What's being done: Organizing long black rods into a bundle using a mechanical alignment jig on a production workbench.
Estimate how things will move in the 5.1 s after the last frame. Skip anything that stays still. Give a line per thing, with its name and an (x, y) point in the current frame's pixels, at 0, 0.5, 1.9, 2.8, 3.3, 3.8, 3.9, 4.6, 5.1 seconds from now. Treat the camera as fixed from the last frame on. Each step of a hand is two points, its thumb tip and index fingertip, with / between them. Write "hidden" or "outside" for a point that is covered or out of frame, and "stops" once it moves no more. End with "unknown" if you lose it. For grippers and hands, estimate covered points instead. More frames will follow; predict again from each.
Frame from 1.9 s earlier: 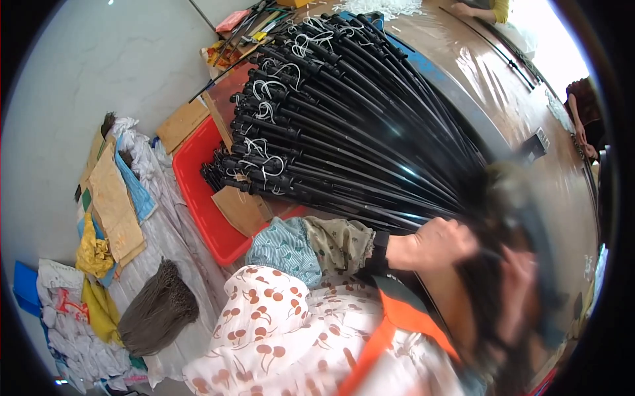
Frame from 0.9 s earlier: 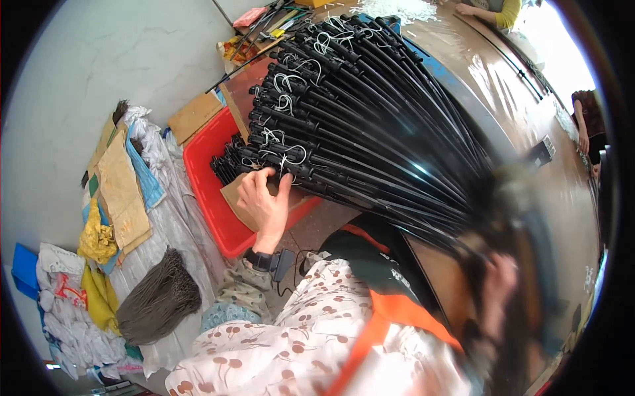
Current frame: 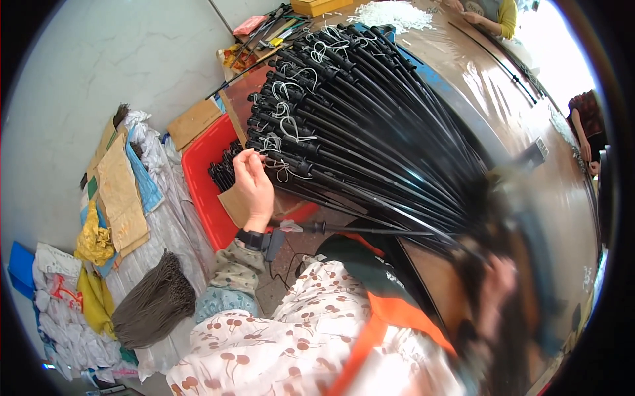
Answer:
black rod with collar: (382, 232) (385, 247) (359, 246) (553, 197) (553, 222) (547, 199) (555, 191) (499, 107) (482, 37)
long thin coil spring: hidden hidden hidden (537, 332) (538, 348) (532, 345) (558, 279) (548, 246) (582, 178)
left hand: (257, 156)/(254, 152) (364, 245)/(366, 232) (362, 215)/(374, 204) (552, 212)/(562, 224) (548, 237)/(556, 250) (545, 218)/(557, 232) (550, 206)/(564, 218) (512, 150)/(535, 164) (492, 41)/(498, 36)
right hand: (491, 263)/(492, 262) (482, 260)/(483, 255) (484, 277)/(484, 272) (530, 303)/(545, 303) (538, 337)/(543, 337) (536, 298)/(551, 299) (536, 287)/(559, 286) (541, 247)/(551, 240) (539, 181)/(536, 181)

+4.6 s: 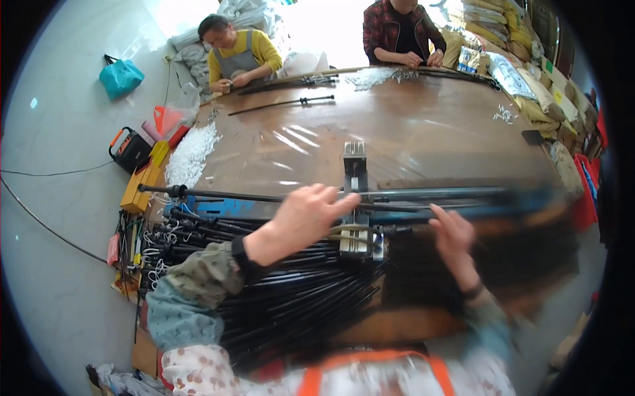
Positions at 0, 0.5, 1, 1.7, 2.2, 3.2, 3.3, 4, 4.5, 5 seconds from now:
black rod with collar: (283, 199) (216, 156) (198, 194) (291, 192) (293, 194) (280, 193) (267, 175) (274, 171) stops
black rod with collar: hidden hidden hidden hidden hidden hidden hidden (257, 251) (269, 263) (303, 249)
long thin coil spring: (437, 209) (411, 118) (343, 104) hidden hidden hidden hidden hidden hidden hidden
metal sliding carriage of the jig: (518, 194) (518, 194) (518, 194) (493, 195) (492, 196) (507, 196) stops
left hand: (326, 209)/(353, 193) (227, 161)/(228, 149) (211, 191)/(211, 180) (330, 193)/(324, 194) (333, 195)/(327, 194) (328, 189)/(323, 189) (313, 183)/(311, 181) (302, 255)/(302, 250) (332, 278)/(335, 270) (363, 264)/(377, 254)
right hand: (432, 218)/(433, 203) (379, 180)/(379, 180) (341, 196)/(344, 196) (497, 194)/(496, 191) (493, 195)/(490, 187) (411, 247)/(411, 230) (418, 265)/(418, 250) (408, 268)/(408, 265) (403, 274)/(399, 269) (419, 270)/(417, 249)

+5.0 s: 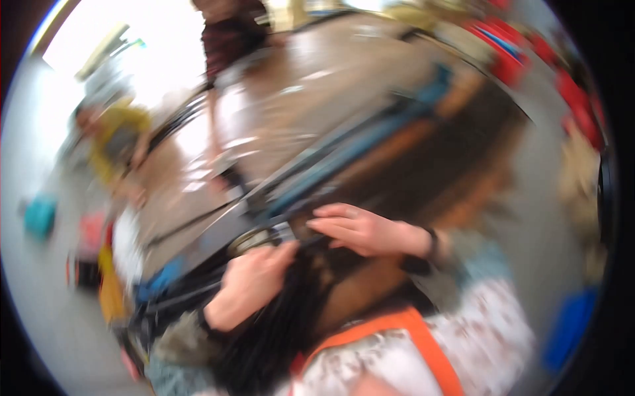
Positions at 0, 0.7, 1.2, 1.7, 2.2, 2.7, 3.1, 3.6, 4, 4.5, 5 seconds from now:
black rod with collar: (223, 280) (291, 171) (199, 211) (117, 234) (132, 283) (168, 250) (187, 248) (194, 238) (199, 234) (192, 231) (192, 231)
long thin coil spring: (372, 183) (433, 132) (378, 148) (268, 99) (183, 130) hidden hidden hidden hidden hidden hidden
metal sliding carriage of the jig: (402, 104) (402, 104) (402, 104) (402, 104) (402, 104) (387, 111) (385, 119) (406, 108) stops
left hand: (283, 261)/(290, 245) (302, 179)/(313, 161) (255, 200)/(269, 177) (133, 223)/(128, 218) (141, 275)/(136, 269) (210, 225)/(211, 222) (236, 215)/(231, 220) (232, 213)/(227, 218) (231, 212)/(226, 217) (218, 246)/(215, 245) (298, 283)/(292, 286)
right hand: (345, 233)/(324, 219) (414, 133)/(417, 120) (368, 157)/(362, 143) (295, 165)/(292, 163) (229, 210)/(227, 206) (375, 114)/(374, 113) (380, 117)/(380, 115) (338, 190)/(329, 179) (324, 208)/(315, 204) (352, 251)/(346, 241) (329, 235)/(319, 228)

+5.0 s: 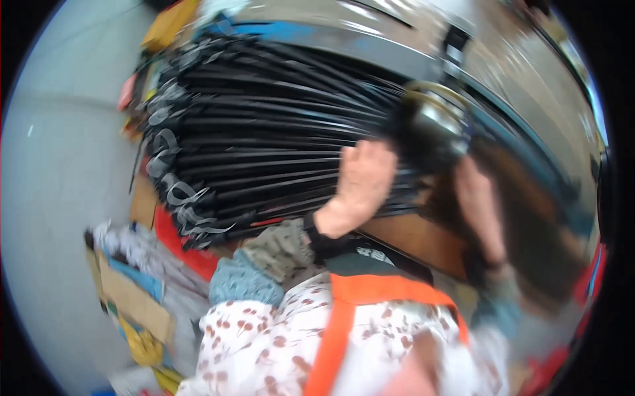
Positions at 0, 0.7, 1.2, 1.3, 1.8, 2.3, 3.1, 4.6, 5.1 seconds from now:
black rod with collar: hidden (309, 183) (329, 96) (342, 89) (375, 64) (412, 51) (349, 38) (239, 17) (322, 29)
long thin coil spring: hidden hidden (524, 237) (520, 222) (537, 226) (544, 215) (526, 137) outside hidden
metal sliding carriage of the jig: (568, 193) (568, 193) (568, 193) (568, 193) (568, 193) (568, 193) (568, 193) (568, 193) (565, 174)
left hand: (388, 169)/(383, 165) (391, 188)/(398, 178) (429, 169)/(429, 161) (430, 153)/(436, 150) (483, 144)/(488, 143) (497, 103)/(513, 109) (429, 51)/(463, 53) outside (379, 37)/(383, 33)
right hand: (456, 172)/(455, 157) (465, 180)/(459, 169) (476, 208)/(482, 181) (476, 202)/(485, 174) (491, 202)/(526, 177) (536, 191)/(551, 183) (524, 145)/(533, 127) (424, 56)/(426, 55) (559, 166)/(557, 163)

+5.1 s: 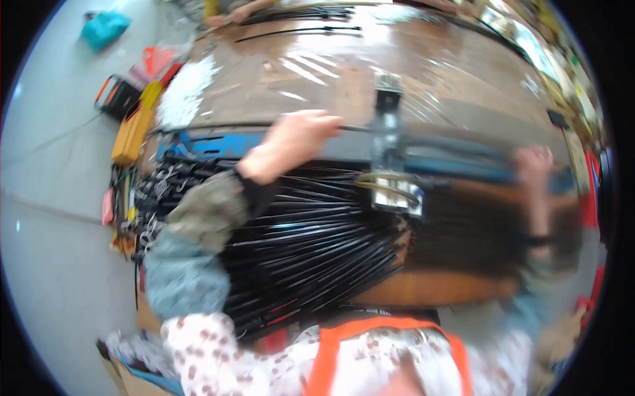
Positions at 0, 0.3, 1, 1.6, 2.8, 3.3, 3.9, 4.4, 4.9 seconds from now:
black rod with collar: (273, 124) (289, 132) (284, 131) (298, 123) (289, 74) stops
black rod with collar: hidden hidden hidden hidden (282, 209) (357, 218) (469, 162) (464, 149) (382, 124)
long thin coil spring: hidden hidden hidden hidden hidden (485, 230) (530, 225) (524, 223) (494, 177)
metal sliding carriage of the jig: (528, 161) (522, 170) (537, 172) stops
left hand: (323, 131)/(327, 125) (359, 135)/(347, 134) (358, 131)/(349, 132) (368, 129)/(360, 128) (367, 219)/(357, 216) (382, 227)/(393, 223) (452, 163)/(477, 162) (445, 150)/(473, 153) (374, 136)/(416, 129)
right hand: (520, 157)/(518, 156) (520, 164)/(520, 162) (477, 187)/(477, 175) (439, 202)/(441, 188) (427, 242)/(424, 226) (432, 240)/(435, 214) (518, 204)/(528, 189) (506, 201)/(510, 188) (485, 184)/(494, 165)

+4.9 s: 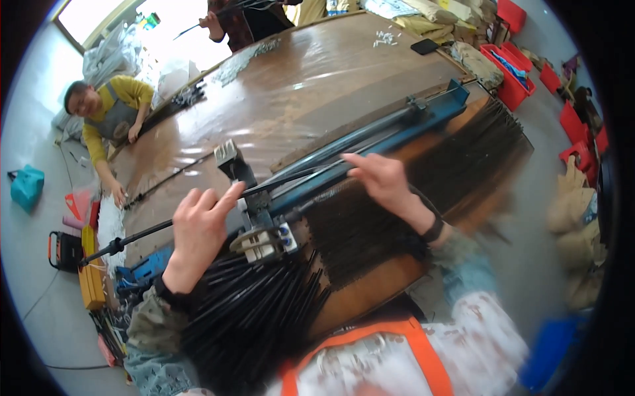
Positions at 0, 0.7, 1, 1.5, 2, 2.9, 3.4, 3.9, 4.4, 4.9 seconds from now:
black rod with collar: (198, 211) (122, 256) (130, 255) (179, 223) (190, 228) (199, 227) (162, 210) (167, 191) stops
long thin coil spring: (352, 161) (217, 103) (190, 112) hidden hidden hidden hidden hidden hidden hidden
long thin coil spring: hidden hidden hidden hidden hidden hidden hidden hidden (404, 198) (407, 181)
metal sliding carriage of the jig: (417, 111) (417, 111) (417, 111) (399, 118) (396, 121) (409, 115) stops
left hand: (220, 211)/(243, 184) (121, 256)/(115, 244) (129, 258)/(123, 248) (219, 206)/(215, 205) (231, 205)/(224, 210) (229, 210)/(226, 210) (183, 210)/(178, 208) (251, 296)/(247, 292) (256, 294)/(257, 286) (266, 288)/(264, 279)
right hand: (349, 173)/(343, 152) (231, 193)/(229, 190) (233, 201)/(234, 197) (394, 116)/(393, 115) (390, 118)/(390, 116) (326, 212)/(317, 204) (341, 254)/(337, 238) (345, 240)/(331, 241) (322, 235)/(319, 230) (322, 229)/(322, 225)

